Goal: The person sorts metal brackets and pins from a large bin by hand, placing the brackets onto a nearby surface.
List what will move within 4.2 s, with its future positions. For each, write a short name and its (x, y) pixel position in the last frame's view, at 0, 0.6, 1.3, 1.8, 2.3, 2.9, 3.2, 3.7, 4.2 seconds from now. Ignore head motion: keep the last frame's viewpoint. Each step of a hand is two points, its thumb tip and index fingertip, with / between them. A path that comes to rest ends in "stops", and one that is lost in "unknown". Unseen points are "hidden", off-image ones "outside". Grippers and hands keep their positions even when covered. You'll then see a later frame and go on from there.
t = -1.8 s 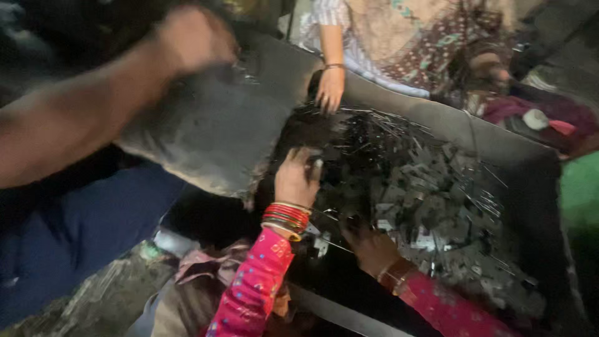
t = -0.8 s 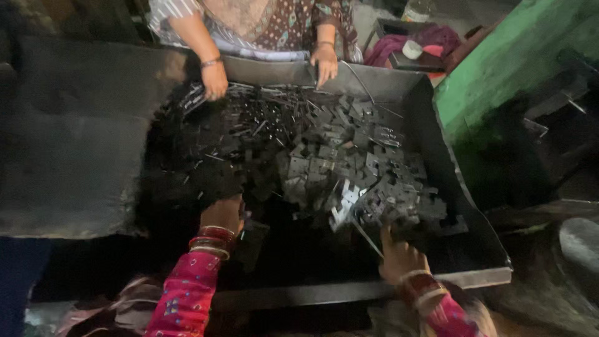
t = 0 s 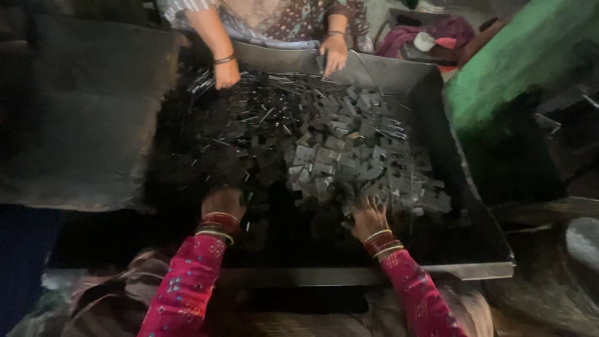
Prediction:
notched metal bracket: hidden hidden (254, 184) (294, 192) (74, 101) (63, 141) (63, 141) (63, 141) hidden
notched metal bracket: hidden hidden hidden hidden hidden hidden (243, 188) (254, 205) (279, 186)
notched metal bracket: hidden hidden hidden hidden hidden (373, 197) (351, 217) (335, 220) (323, 222)
left hand: (239, 201)/(237, 199) (258, 209)/(257, 203) (244, 187)/(247, 176) (304, 210)/(294, 193) (73, 132)/(61, 112) (244, 199)/(240, 192) (239, 194)/(231, 193) (251, 193)/(251, 180) (279, 198)/(277, 190)
right hand: (344, 223)/(349, 198) (341, 209)/(348, 192) (292, 195)/(297, 184) (327, 197)/(319, 198) (325, 222)/(323, 202) (361, 197)/(366, 185) (362, 204)/(356, 189) (293, 232)/(302, 230) (337, 204)/(325, 201)

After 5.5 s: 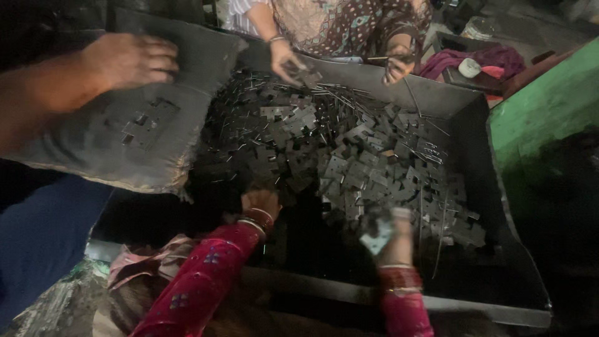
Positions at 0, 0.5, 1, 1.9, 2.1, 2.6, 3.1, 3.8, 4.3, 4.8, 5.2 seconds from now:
notched metal bracket: hidden (270, 201) (312, 190) (177, 138) (141, 124) (141, 124) (141, 124) hidden hidden hidden hidden
notched metal bracket: (377, 234) (357, 230) (340, 227) (191, 149) (153, 129) (153, 129) (153, 129) hidden hidden hidden hidden
notched metal bracket: hidden hidden hidden hidden hidden (283, 195) (272, 168) (311, 192) (134, 112) (136, 128) (136, 128)
notched metal bracket: hidden hidden hidden hidden (361, 226) (353, 225) (346, 225) (375, 214) (267, 176) (146, 133) (146, 133)
left hand: (281, 207)/(271, 204) (269, 187)/(268, 177) (304, 210)/(308, 191) (188, 116)/(181, 108) (283, 189)/(276, 188) (277, 185)/(275, 180) (267, 160)/(264, 149) (305, 207)/(305, 197) (147, 135)/(144, 118) (280, 218)/(275, 215) (287, 221)/(282, 211)
right hand: (396, 213)/(387, 214) (298, 245)/(300, 236) (342, 234)/(340, 217) (336, 224)/(349, 217) (394, 215)/(380, 208) (304, 232)/(302, 223) (333, 233)/(334, 221) (370, 212)/(370, 213) (349, 234)/(356, 230) (429, 211)/(401, 208) (308, 249)/(318, 244)

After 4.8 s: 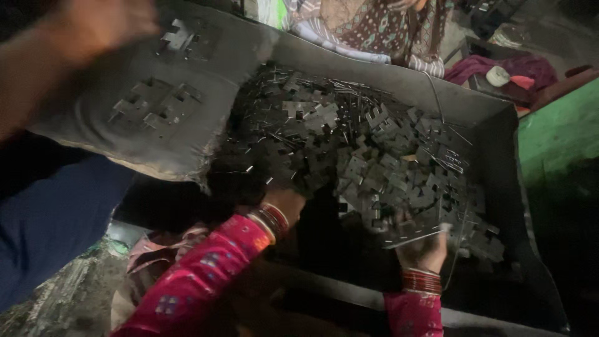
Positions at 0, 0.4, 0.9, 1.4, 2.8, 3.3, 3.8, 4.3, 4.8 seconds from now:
notched metal bracket: hidden hidden (300, 157) (327, 205) hidden hidden hidden hidden hidden
notched metal bracket: (416, 234) (406, 232) (395, 230) (341, 218) hidden hidden hidden hidden hidden
notched metal bracket: hidden hidden hidden hidden (416, 237) (389, 223) (364, 210) (335, 216) (181, 92)
left hand: (296, 215)/(292, 211) (303, 218)/(299, 208) (284, 166)/(287, 151) (334, 223)/(334, 208) (293, 195)/(293, 191) (288, 197)/(289, 190) (307, 190)/(304, 169) (336, 226)/(330, 215) (189, 110)/(189, 90)
right hand: (452, 225)/(423, 219) (320, 248)/(330, 245) (394, 226)/(388, 228) (356, 222)/(351, 220) (430, 227)/(423, 217) (305, 225)/(305, 218) (355, 211)/(356, 206) (353, 212)/(339, 213) (356, 208)/(383, 193)

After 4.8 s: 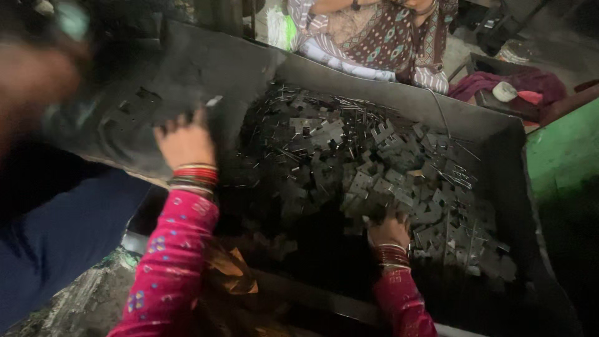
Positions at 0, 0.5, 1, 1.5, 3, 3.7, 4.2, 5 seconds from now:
notched metal bracket: (192, 108) (180, 120) hidden hidden hidden hidden hidden hidden
notched metal bracket: hidden hidden (305, 174) (295, 170) (173, 124) hidden hidden hidden
notched metal bracket: hidden (395, 230) (352, 214) (333, 214) (184, 129) hidden hidden hidden
notched metal bracket: hidden hidden hidden hidden hidden (317, 201) (341, 207) (191, 116)
left hand: (201, 125)/(201, 106) (303, 202)/(302, 200) (303, 167)/(304, 163) (294, 170)/(291, 158) (305, 198)/(299, 195) (314, 197)/(310, 190) (342, 208)/(334, 197) (197, 129)/(187, 112)
right hand: (364, 219)/(391, 204) (410, 228)/(412, 225) (351, 214)/(350, 224) (328, 218)/(339, 216) (364, 220)/(375, 206) (362, 239)/(359, 227) (392, 228)/(386, 227) (356, 224)/(373, 213)

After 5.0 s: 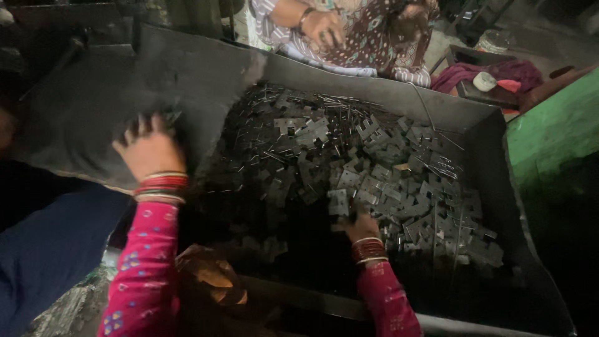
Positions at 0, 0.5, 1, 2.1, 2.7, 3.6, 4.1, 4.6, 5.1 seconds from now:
notched metal bracket: hidden (375, 216) (301, 215) (190, 106) (167, 128) hidden hidden hidden hidden
notched metal bracket: hidden hidden hidden hidden (389, 230) (351, 210) (329, 206) (172, 119) (157, 131)
left hand: (174, 132)/(162, 116) (286, 218)/(283, 213) (279, 189)/(266, 187) (194, 142)/(188, 114) (258, 192)/(253, 193) (277, 157)/(294, 172) (320, 220)/(319, 212) (179, 134)/(168, 116) (274, 195)/(266, 198)
right hand: (342, 219)/(358, 207) (386, 209)/(377, 199) (300, 219)/(306, 218) (343, 217)/(349, 194) (406, 219)/(395, 206) (346, 210)/(355, 210) (344, 217)/(342, 215) (348, 213)/(369, 211) (407, 225)/(396, 220)

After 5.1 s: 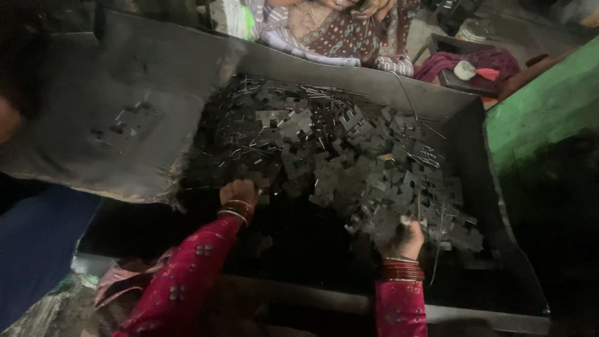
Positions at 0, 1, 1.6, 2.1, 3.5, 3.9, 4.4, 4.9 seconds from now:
notched metal bracket: hidden (299, 184) (176, 102) (126, 127) (126, 127) (126, 127) hidden hidden
notched metal bracket: hidden hidden hidden hidden (299, 197) (296, 186) (71, 96) (81, 106)
left hand: (257, 190)/(250, 192) (299, 186)/(293, 178) (187, 134)/(177, 119) (215, 143)/(205, 138) (303, 196)/(300, 198) (290, 198)/(287, 183) (77, 98)/(69, 88) (271, 225)/(263, 218)
right hand: (391, 215)/(380, 211) (374, 220)/(364, 217) (349, 232)/(364, 226) (352, 217)/(359, 213) (380, 223)/(373, 225) (326, 226)/(333, 221) (353, 235)/(361, 222) (422, 225)/(410, 218)

